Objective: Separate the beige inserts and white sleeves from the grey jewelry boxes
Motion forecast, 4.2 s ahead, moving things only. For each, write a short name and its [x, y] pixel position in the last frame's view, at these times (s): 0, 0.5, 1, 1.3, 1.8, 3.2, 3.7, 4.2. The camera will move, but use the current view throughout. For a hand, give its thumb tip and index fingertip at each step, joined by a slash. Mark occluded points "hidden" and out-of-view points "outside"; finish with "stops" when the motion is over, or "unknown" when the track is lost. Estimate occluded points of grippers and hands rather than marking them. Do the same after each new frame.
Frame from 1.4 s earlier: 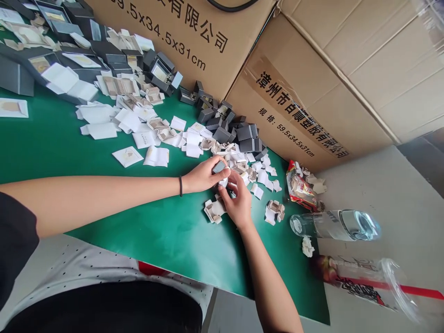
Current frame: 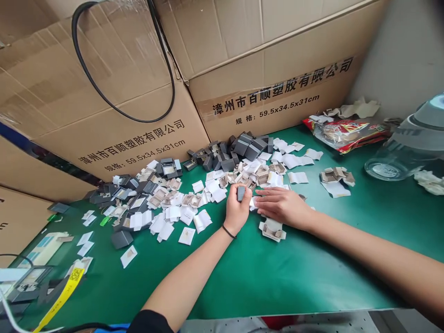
grey jewelry box: [241, 194] [240, 193] [243, 195] [251, 197] stops
left hand: [247, 190]/[245, 190] [247, 188]/[244, 189] [245, 189]/[246, 190] [249, 194]/[250, 189] [251, 197]/[251, 190] [255, 198]/[252, 191] stops
right hand: [258, 212]/[252, 209] [259, 208]/[258, 205] [260, 199]/[257, 198] [255, 211]/[251, 195] [259, 207]/[254, 204] [259, 212]/[254, 212] [258, 212]/[262, 215] [259, 215]/[258, 214]

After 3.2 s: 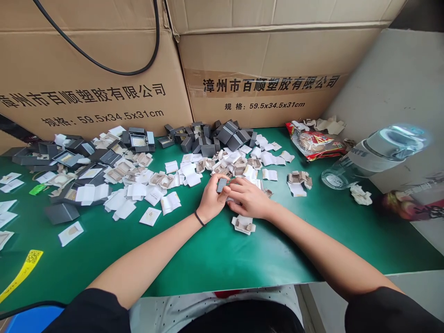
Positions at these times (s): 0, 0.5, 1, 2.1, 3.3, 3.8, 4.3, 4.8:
grey jewelry box: [223, 187] [222, 186] [223, 187] [226, 196] [233, 182] [232, 179] [242, 184] [241, 188]
white sleeve: hidden hidden hidden [233, 206] [234, 195] [232, 184] [237, 197] [237, 201]
left hand: [229, 188]/[228, 181] [229, 188]/[229, 181] [230, 188]/[229, 181] [231, 192]/[231, 183] [233, 185]/[231, 181] [230, 184]/[228, 177] [235, 190]/[234, 187] [235, 189]/[228, 196]
right hand: [230, 202]/[225, 201] [229, 201]/[232, 205] [230, 205]/[228, 204] [232, 192]/[228, 191] [236, 183]/[241, 190] [232, 186]/[231, 185] [238, 183]/[239, 178] [237, 182]/[239, 178]

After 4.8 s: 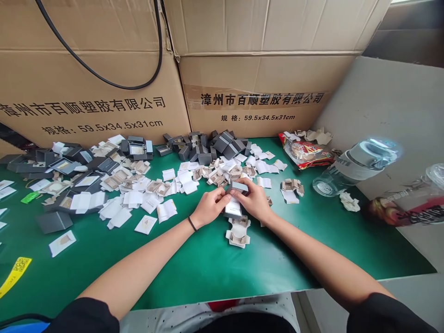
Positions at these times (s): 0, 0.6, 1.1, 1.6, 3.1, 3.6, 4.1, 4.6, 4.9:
grey jewelry box: [237, 196] [234, 204] [233, 204] [236, 195] [232, 146] stops
grey jewelry box: hidden hidden hidden hidden hidden hidden [200, 159] [204, 168] [229, 195]
left hand: [231, 197]/[224, 204] [228, 194]/[226, 196] [228, 196]/[227, 196] [231, 206]/[239, 192] [229, 152]/[230, 137] [212, 159]/[209, 148] [206, 160]/[202, 156] [201, 163]/[205, 164] [221, 190]/[227, 191]
right hand: [233, 190]/[234, 186] [233, 191]/[235, 189] [233, 196]/[234, 193] [233, 199]/[230, 195] [236, 186]/[237, 179] [239, 185]/[234, 178] [236, 190]/[232, 186] [234, 189]/[233, 175] [232, 196]/[228, 181]

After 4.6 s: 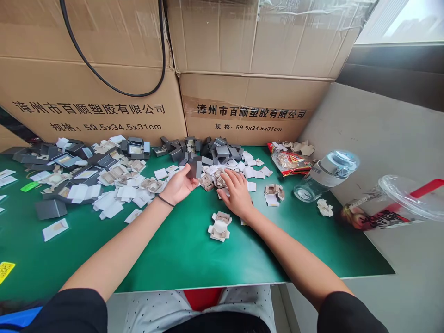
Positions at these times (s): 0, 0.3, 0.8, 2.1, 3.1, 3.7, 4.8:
grey jewelry box: [194, 169] [214, 194] [212, 195] [198, 187] [199, 188] [205, 190] [213, 195]
white sleeve: hidden hidden hidden hidden [244, 173] [217, 184] [213, 199]
left hand: [192, 165]/[196, 166] [207, 189]/[213, 191] [209, 198]/[213, 195] [191, 180]/[202, 185] [193, 180]/[204, 185] [198, 182]/[209, 184] [216, 199]/[216, 188]
right hand: [220, 189]/[219, 177] [216, 195]/[214, 181] [219, 195]/[213, 183] [224, 187]/[219, 182] [246, 181]/[245, 183] [222, 187]/[220, 189] [218, 196]/[217, 197]

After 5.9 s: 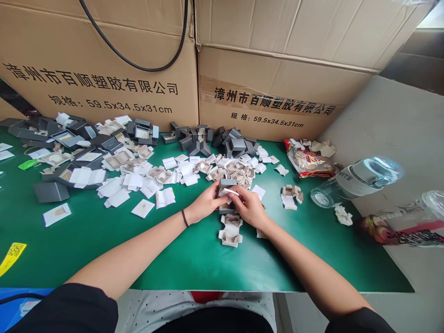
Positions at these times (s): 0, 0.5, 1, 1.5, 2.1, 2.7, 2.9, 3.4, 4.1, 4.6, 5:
white sleeve: [230, 192] [227, 194] [226, 197] [225, 199] [227, 201] [227, 201] [226, 202] [224, 199] [225, 197] hidden hidden
left hand: [231, 196]/[232, 184] [232, 197]/[232, 186] [233, 203]/[233, 189] [229, 200]/[231, 187] [230, 202]/[231, 186] [231, 202]/[232, 187] [231, 202]/[232, 187] [228, 201]/[231, 187] [226, 202]/[232, 187] [222, 200]/[230, 185] [221, 202]/[231, 186]

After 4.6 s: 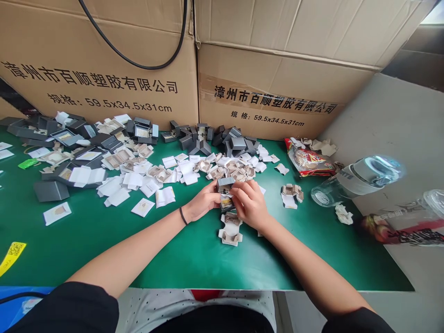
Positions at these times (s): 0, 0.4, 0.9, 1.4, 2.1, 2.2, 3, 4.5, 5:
grey jewelry box: [226, 193] [226, 192] [227, 193] [227, 193] [224, 193] [225, 193] [224, 192] [210, 180] [206, 178]
white sleeve: hidden hidden hidden hidden [223, 190] [223, 190] [222, 192] [242, 186] hidden
left hand: [222, 199]/[230, 183] [221, 201]/[231, 185] [228, 202]/[232, 187] [229, 201]/[232, 187] [224, 200]/[229, 186] [224, 201]/[229, 186] [224, 200]/[228, 185] [217, 186]/[222, 176] [214, 183]/[218, 173]
right hand: [234, 195]/[228, 195] [233, 194]/[227, 195] [231, 196]/[225, 195] [230, 196]/[225, 194] [233, 197]/[224, 191] [233, 197]/[224, 190] [234, 198]/[224, 191] [242, 186]/[235, 184] [225, 195]/[226, 191]

